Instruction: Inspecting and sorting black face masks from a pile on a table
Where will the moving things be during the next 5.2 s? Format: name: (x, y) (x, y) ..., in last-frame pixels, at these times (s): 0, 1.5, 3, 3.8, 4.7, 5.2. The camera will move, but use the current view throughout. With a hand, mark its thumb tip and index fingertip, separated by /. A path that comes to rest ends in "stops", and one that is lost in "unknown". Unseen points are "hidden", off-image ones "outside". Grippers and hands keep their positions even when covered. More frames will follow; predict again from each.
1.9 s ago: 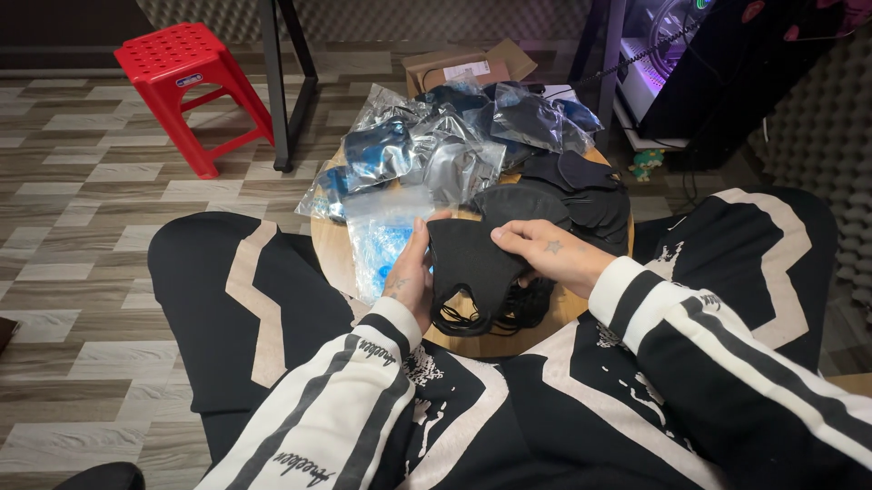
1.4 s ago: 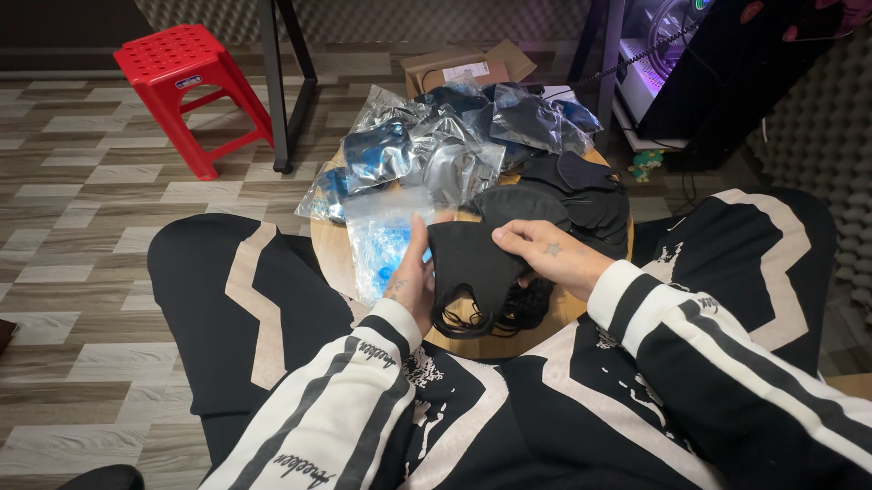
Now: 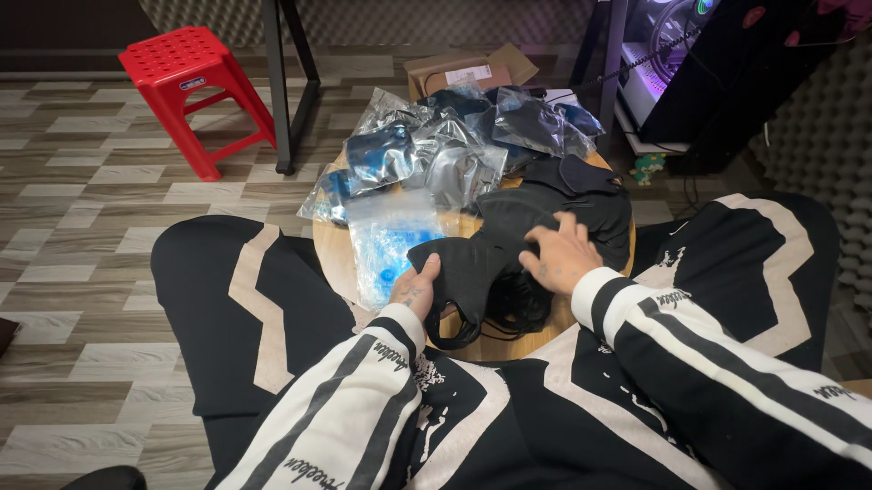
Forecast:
stack of black face masks: (459, 274) (466, 276) (476, 270) (459, 273) (457, 272) (443, 263)
black face mask: (519, 218) (468, 262) hidden hidden hidden hidden
left hand: (442, 251)/(430, 262) (459, 244)/(453, 245) (435, 223)/(456, 234) (440, 251)/(433, 262) (440, 251)/(431, 261) (409, 254)/(402, 263)
right hand: (523, 255)/(529, 240) (499, 241)/(505, 234) (499, 245)/(492, 264) (521, 242)/(528, 223) (530, 240)/(532, 230) (550, 191)/(548, 182)

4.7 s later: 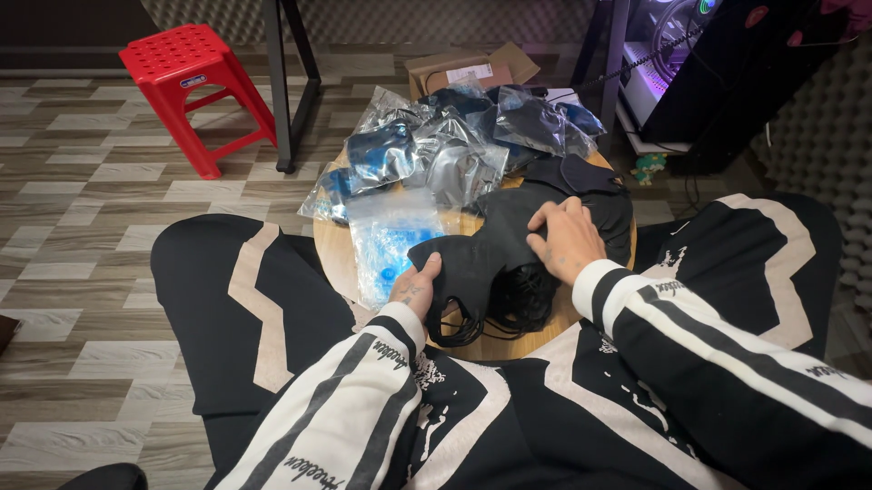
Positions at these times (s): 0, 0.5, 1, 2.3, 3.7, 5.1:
stack of black face masks: (458, 272) (444, 262) (455, 275) (477, 270) (458, 270) (448, 268)
black face mask: (515, 222) (521, 205) (475, 263) hidden hidden hidden
black face mask: hidden hidden hidden (516, 211) (516, 211) (542, 197)
left hand: (441, 251)/(432, 261) (410, 253)/(402, 263) (432, 243)/(420, 255) (441, 231)/(449, 249) (438, 247)/(425, 258) (422, 250)/(409, 263)
right hand: (531, 240)/(533, 230) (551, 191)/(550, 182) (491, 240)/(480, 232) (500, 238)/(499, 254) (522, 234)/(521, 232) (588, 171)/(584, 165)

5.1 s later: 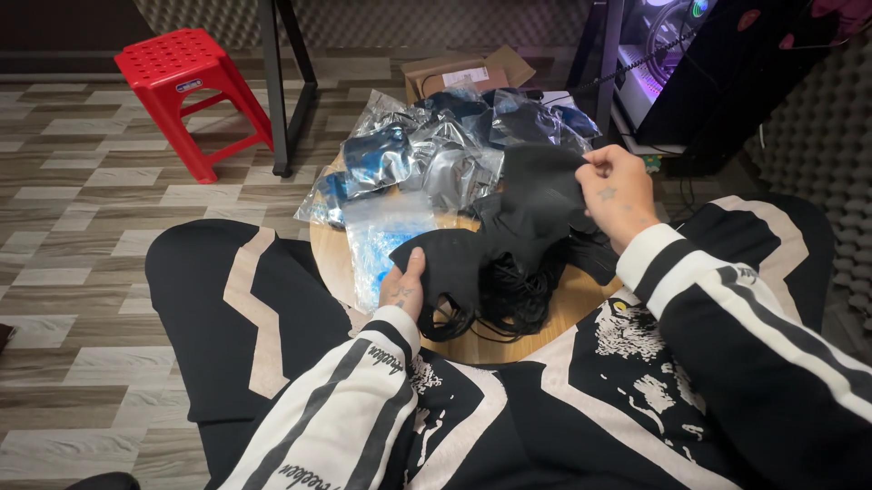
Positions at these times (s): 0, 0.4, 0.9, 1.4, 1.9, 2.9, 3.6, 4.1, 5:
stack of black face masks: (444, 269) (455, 278) (469, 277) (473, 272) (474, 270) (481, 269) (496, 247) (534, 233) (535, 237)
black face mask: (537, 199) (457, 264) (474, 265) hidden hidden hidden hidden hidden hidden
clear plastic bag: (381, 240) (381, 240) (381, 240) (381, 240) (381, 240) (381, 240) (381, 240) (381, 240) (408, 243)
left hand: (418, 252)/(405, 265) (446, 239)/(430, 244) (456, 223)/(454, 249) (464, 225)/(456, 253) (420, 217)/(456, 215) (451, 242)/(452, 243) (457, 236)/(449, 238) (370, 255)/(357, 250) (377, 233)/(372, 223)
right hand: (582, 173)/(578, 166) (489, 244)/(486, 234) (499, 246)/(503, 239) (498, 244)/(496, 256) (493, 240)/(483, 263) (493, 223)/(492, 228) (492, 236)/(510, 229) (539, 221)/(546, 220) (541, 229)/(549, 228)

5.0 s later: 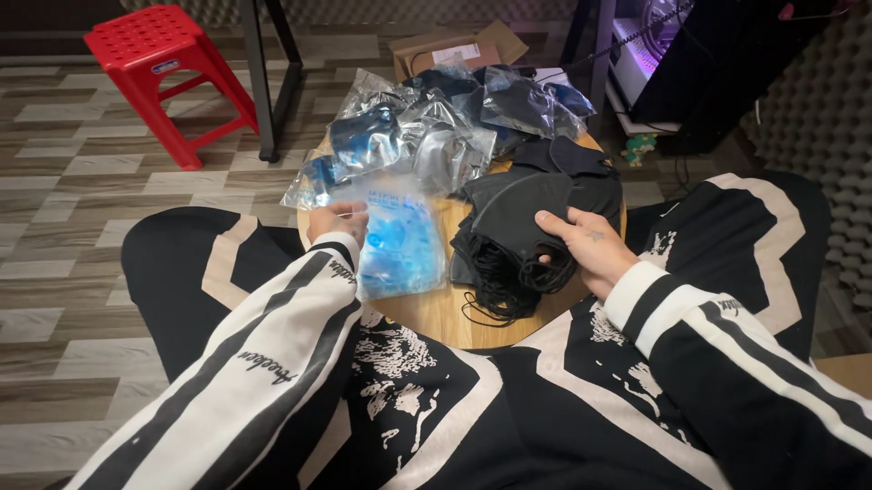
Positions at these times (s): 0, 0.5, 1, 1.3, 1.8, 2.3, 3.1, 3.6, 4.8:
stack of black face masks: (527, 222) (528, 225) (522, 210) (517, 144) (485, 137) (480, 164) (457, 227) (466, 213) (415, 177)
clear plastic bag: (392, 231) (385, 223) (366, 177) (377, 180) (421, 227) (426, 235) (444, 222) (447, 210) (412, 167)
left hand: (367, 220)/(362, 210) (353, 209)/(343, 203) (372, 178)/(364, 178) (398, 189)/(383, 181) (437, 214)/(423, 193) (447, 217)/(442, 203) (453, 208)/(450, 187) (420, 179)/(382, 172) (400, 173)/(378, 166)
right hand: (534, 214)/(542, 212) (534, 215)/(544, 213) (532, 204)/(536, 198) (526, 140)/(528, 135) (487, 138)/(488, 109) (481, 164)/(476, 144) (473, 210)/(464, 197) (485, 207)/(492, 208) (531, 171)/(526, 171)

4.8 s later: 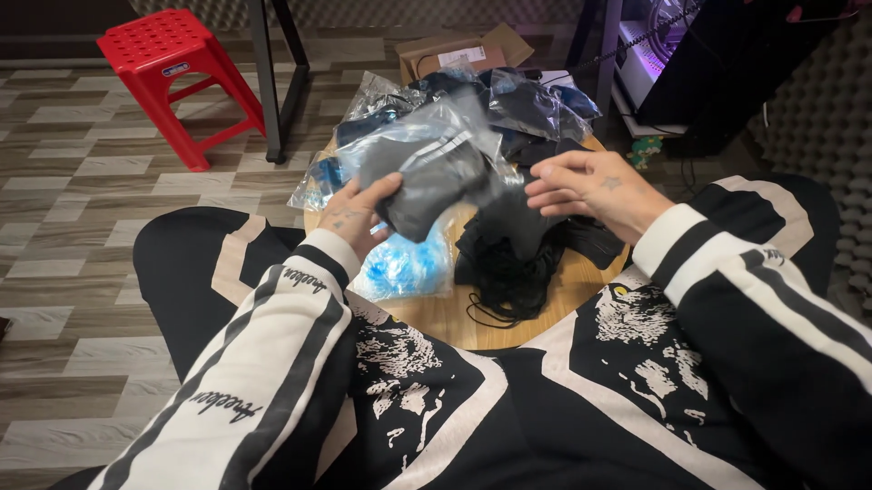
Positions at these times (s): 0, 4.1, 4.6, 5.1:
left hand: (408, 173)/(386, 167) (434, 239)/(431, 241) (430, 231)/(425, 244) (397, 213)/(405, 259)

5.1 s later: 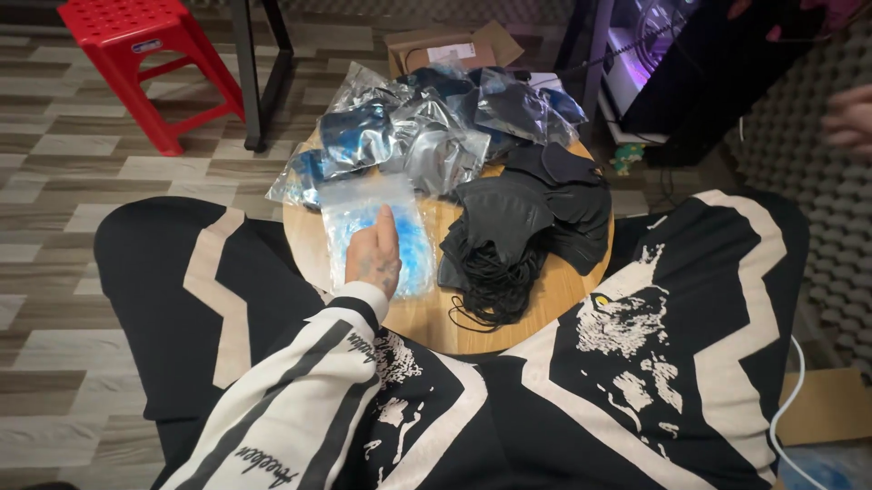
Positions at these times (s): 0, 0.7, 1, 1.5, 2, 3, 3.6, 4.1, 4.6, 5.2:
black face mask: (503, 218) (503, 218) (503, 218) (516, 203) (522, 189) (435, 248) (440, 245) (440, 248) (442, 249) (438, 240)
black face mask: hidden hidden hidden hidden hidden (511, 201) (511, 201) (511, 201) (515, 205) (542, 192)
left hand: (386, 210)/(394, 256) (423, 222)/(428, 243) (428, 232)/(430, 261) (431, 239)/(423, 268) (450, 233)/(440, 254) (433, 250)/(423, 254) (445, 239)/(436, 244) (448, 238)/(437, 237) (447, 240)/(438, 240) (434, 229)/(428, 231)

